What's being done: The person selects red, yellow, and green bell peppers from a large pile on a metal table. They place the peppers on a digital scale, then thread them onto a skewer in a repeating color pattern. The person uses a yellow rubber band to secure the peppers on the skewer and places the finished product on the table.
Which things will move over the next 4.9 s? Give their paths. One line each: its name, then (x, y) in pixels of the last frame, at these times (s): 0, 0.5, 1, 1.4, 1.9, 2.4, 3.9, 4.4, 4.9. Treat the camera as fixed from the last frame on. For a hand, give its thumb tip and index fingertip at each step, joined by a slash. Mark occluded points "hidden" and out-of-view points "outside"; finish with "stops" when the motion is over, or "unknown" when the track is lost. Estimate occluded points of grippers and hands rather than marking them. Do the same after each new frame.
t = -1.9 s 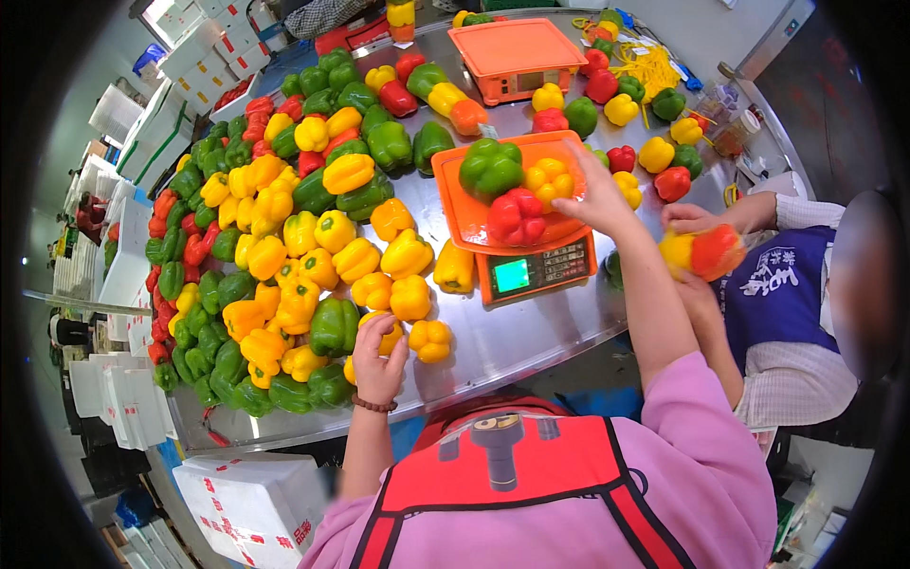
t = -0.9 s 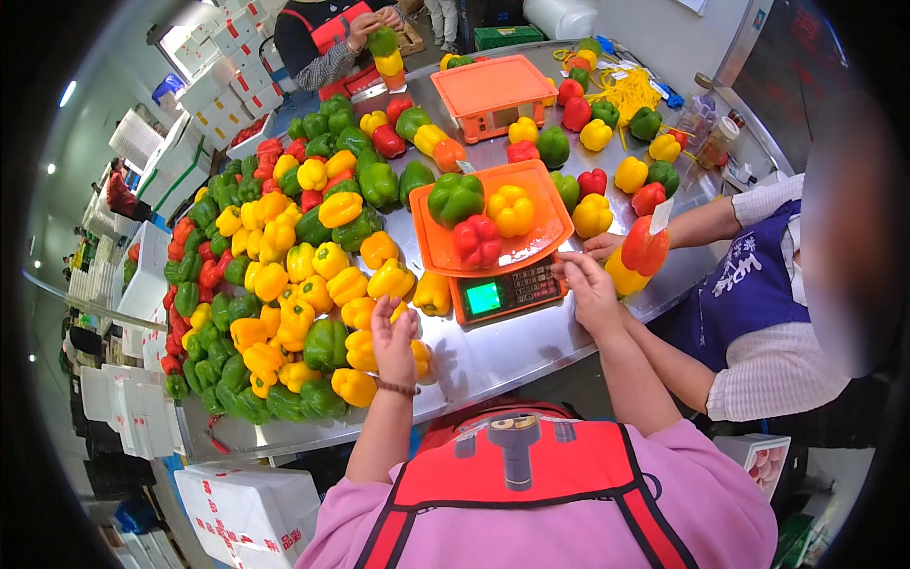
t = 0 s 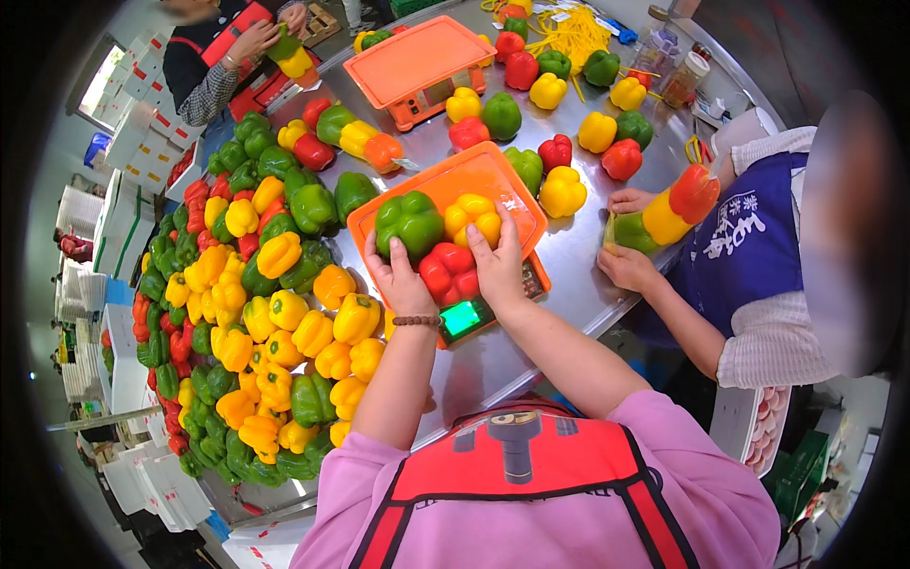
round green bell pepper: (408, 225) (487, 212) (600, 233) stops
lobed red bell pepper: (449, 273) (520, 273) (613, 288) (602, 283) stops
yellow bell pepper: (472, 222) (556, 225) (641, 262) (635, 251) stops
large green bell pepper: (311, 400) (311, 400) (311, 400) (311, 400) (311, 400) (311, 400) (404, 225) (433, 214) (433, 214)
yellow bell pepper: (351, 428) (351, 428) (351, 428) (351, 428) (351, 428) (360, 426) (271, 419) (277, 418) (289, 421)
left hand: (394, 237)/(380, 227) (470, 224)/(453, 207) (593, 241)/(574, 223) (587, 263)/(561, 236) (420, 368)/(416, 351) (343, 425)/(312, 419) (267, 448)/(247, 442) (286, 438)/(248, 440) (298, 443)/(249, 436)
right hand: (472, 228)/(497, 204) (558, 234)/(572, 214) (640, 268)/(649, 261) (632, 268)/(652, 254) (583, 244)/(593, 208) (463, 341)/(448, 308) (394, 260)/(430, 190) (345, 351)/(332, 321) (289, 435)/(276, 402)

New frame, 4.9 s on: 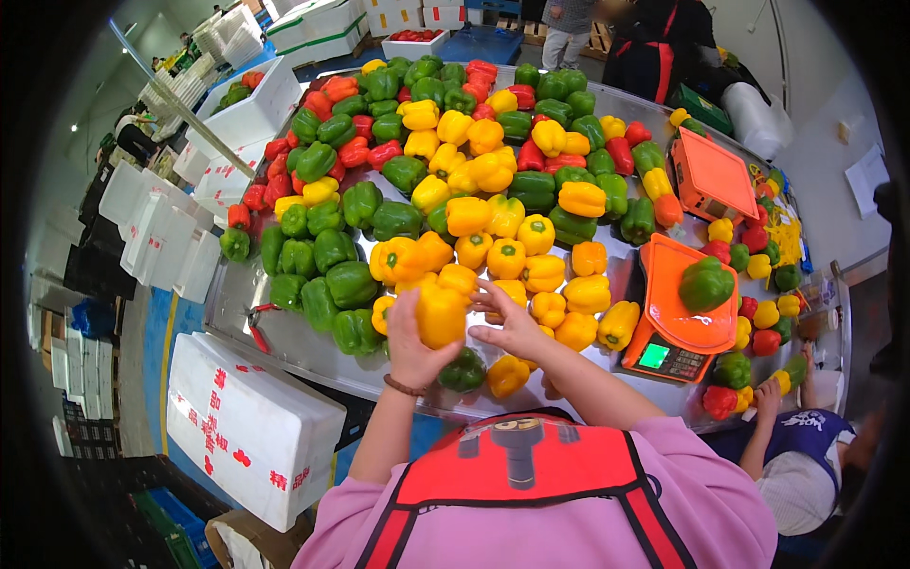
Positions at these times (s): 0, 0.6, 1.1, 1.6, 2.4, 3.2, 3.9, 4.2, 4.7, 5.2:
yellow bell pepper: (441, 313) (457, 287) stops
yellow bell pepper: (468, 215) (468, 215) (461, 216) (469, 341) (668, 368) (728, 310) stops
yellow bell pepper: (549, 137) (549, 137) (549, 137) (549, 137) (549, 137) (549, 137) (538, 132) (535, 134) (470, 135) (417, 195)
left hand: (456, 341)/(419, 293) (481, 339)/(475, 302) (455, 392)/(457, 348) (465, 359)/(439, 309) (628, 338)/(640, 343) (551, 294)/(539, 281) (537, 146)/(532, 111) (530, 145)/(535, 118) (464, 150)/(462, 121) (494, 246)/(484, 240)
right hand: (472, 329)/(474, 291) (505, 318)/(508, 304) (470, 230)/(463, 192) (476, 362)/(472, 307) (661, 390)/(691, 346) (666, 384)/(667, 367) (624, 414)/(624, 412) (626, 412)/(629, 410) (623, 414)/(627, 410) (632, 409)/(634, 404)

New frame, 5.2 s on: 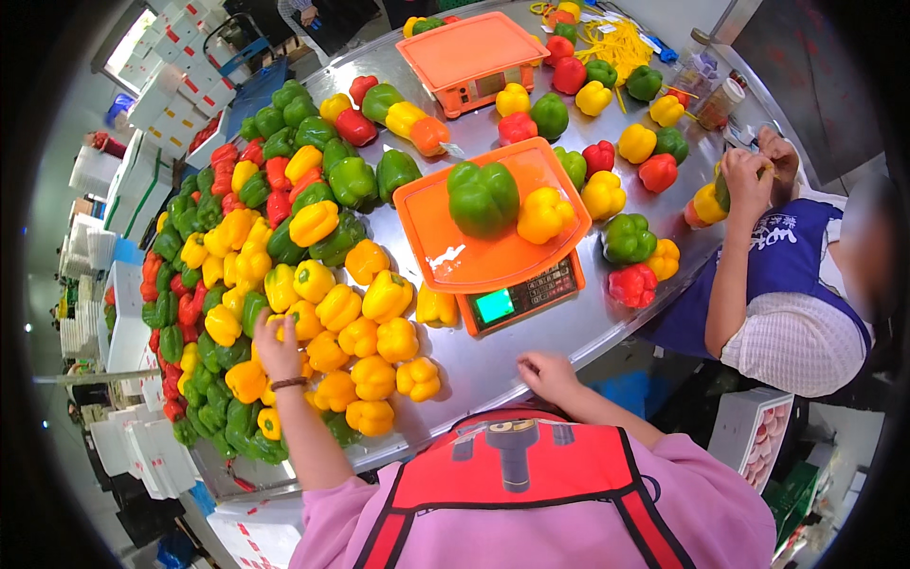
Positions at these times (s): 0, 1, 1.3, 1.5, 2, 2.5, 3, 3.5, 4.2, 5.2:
smooth red bell pepper: hidden (186, 317) (186, 317) (186, 317) (191, 311) (207, 322) (469, 365) (513, 235) stops
left hand: (290, 322)/(281, 324) (301, 425)/(279, 416) (219, 365)/(204, 358) (208, 327)/(195, 315) (210, 313)/(199, 289) (218, 346)/(193, 323) (483, 397)/(447, 350) (530, 259)/(498, 215) (420, 350)/(389, 340) (438, 386)/(418, 376)
right hand: (524, 365)/(524, 357) (525, 260)/(534, 221) (445, 331)/(442, 311) (443, 347)/(440, 329) (435, 343)/(436, 325) (385, 351)/(377, 330) (500, 357)/(491, 346) (636, 389)/(643, 366) (637, 372)/(640, 367) (512, 259)/(531, 204)

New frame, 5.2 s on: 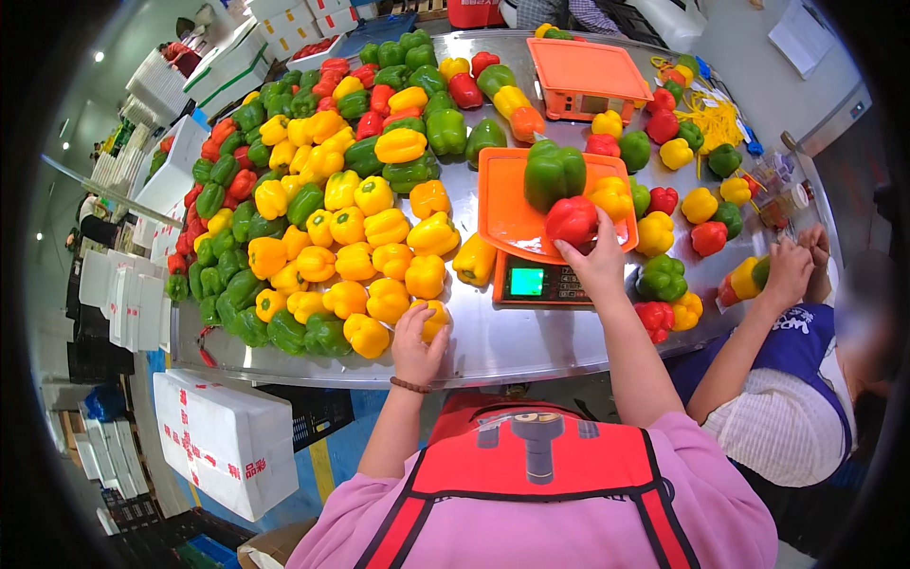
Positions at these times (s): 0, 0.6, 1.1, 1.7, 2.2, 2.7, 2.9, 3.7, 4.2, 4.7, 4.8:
yellow bell pepper: (610, 198) (610, 198) (610, 198) (610, 198) (608, 192) (494, 328) (463, 314) (466, 306) stops
orange-yellow bell pepper: (429, 201) (429, 201) (429, 201) (429, 201) (429, 201) (429, 201) (429, 201) (469, 209) (538, 247) (637, 200) (638, 185)
left hand: (445, 330)/(431, 311) (434, 323)/(416, 299) (439, 333)/(426, 310) (437, 329)/(428, 315) (444, 330)/(434, 312) (387, 256)/(372, 239) (421, 221)/(406, 204) (447, 213)/(463, 195) (491, 203)/(528, 211) (491, 227)/(502, 249) (469, 239)/(471, 246)
right hand: (561, 243)/(595, 206) (572, 302)/(586, 281) (592, 309)/(610, 280) (702, 215)/(743, 176) (604, 209)/(618, 167) (498, 344)/(500, 300) (465, 334)/(454, 301) (491, 280)/(518, 223) (536, 291)/(566, 221) (611, 220)/(648, 184) (617, 199)/(648, 174)

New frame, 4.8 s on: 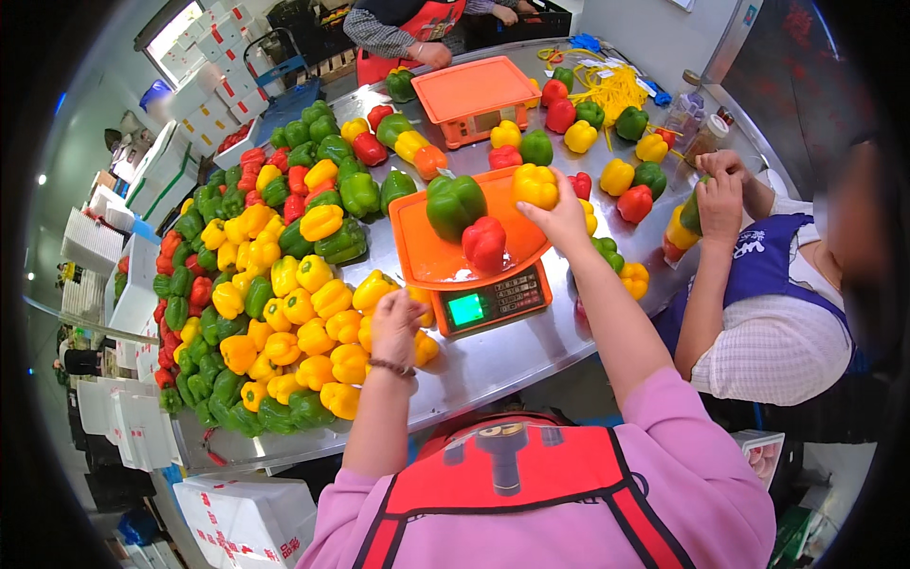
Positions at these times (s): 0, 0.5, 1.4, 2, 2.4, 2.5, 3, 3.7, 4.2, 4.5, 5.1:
yellow bell pepper: (422, 349) (422, 349) (413, 332) (407, 321) (399, 303) stops
orange-yellow bell pepper: (535, 186) (505, 203) (505, 203) (505, 203) (505, 203) (505, 203) (505, 203) (564, 282) (390, 358) (354, 319) (354, 319)
yellow bell pepper: (376, 332) (376, 332) (370, 331) (375, 331) (370, 309) (370, 309) (370, 309) (370, 309) (370, 309) (370, 309) hidden
yellow bell pepper: (343, 328) (343, 328) (343, 328) (343, 328) (343, 328) (345, 327) (343, 293) (437, 259) stops
long yellow bell pepper: (413, 303) (413, 303) (413, 303) (398, 284) (389, 263) stops
left hand: (398, 290)/(403, 295) (306, 348)/(326, 351) (422, 336)/(407, 311) (409, 377)/(392, 348) (387, 348)/(365, 323) (363, 344)/(336, 321) (358, 310)/(331, 278) (369, 320)/(340, 296) (323, 322)/(306, 307) (325, 330)/(307, 316) (428, 246)/(425, 241)
right hand: (518, 208)/(544, 172) (593, 230)/(588, 224) (462, 361)/(458, 341) (402, 337)/(408, 299) (399, 317)/(396, 282) (402, 330)/(393, 295) (515, 239)/(527, 206) (561, 303)/(583, 267) (393, 350)/(395, 344) (384, 340)/(385, 310) (512, 319)/(512, 300)

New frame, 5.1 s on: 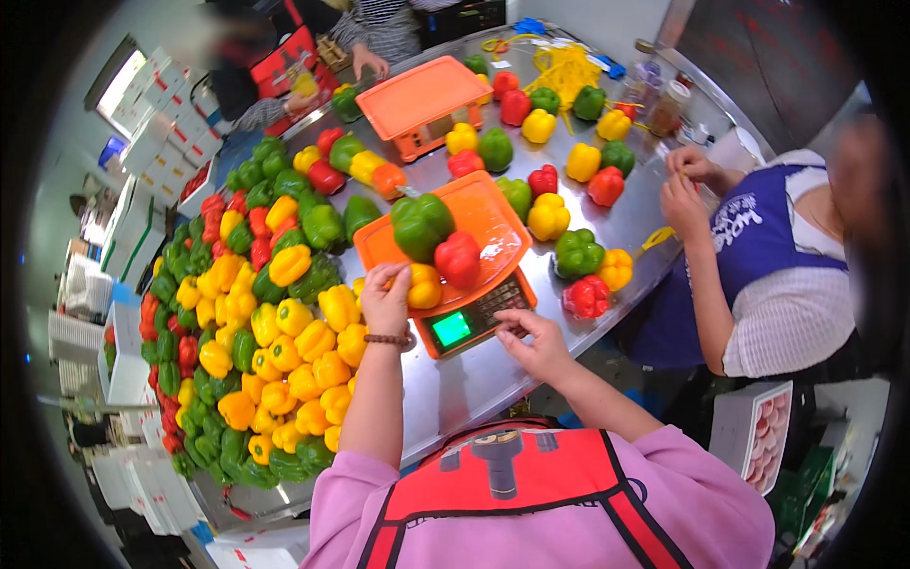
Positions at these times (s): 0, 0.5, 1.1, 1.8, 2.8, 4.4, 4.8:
yellow mesh sleeve: hidden hidden (571, 125) (607, 25) (461, 374) (463, 384) (467, 364)
left hand: (403, 272)/(400, 267) (323, 286)/(328, 282) (267, 355)/(242, 361) (286, 346)/(254, 349) (468, 385)/(463, 381) (436, 389)/(443, 381) (435, 378)/(447, 369)
right hand: (502, 335)/(499, 315) (565, 151)/(569, 144) (567, 146)/(571, 142) outside (477, 385)/(464, 364) (489, 338)/(472, 349) (493, 331)/(477, 335)

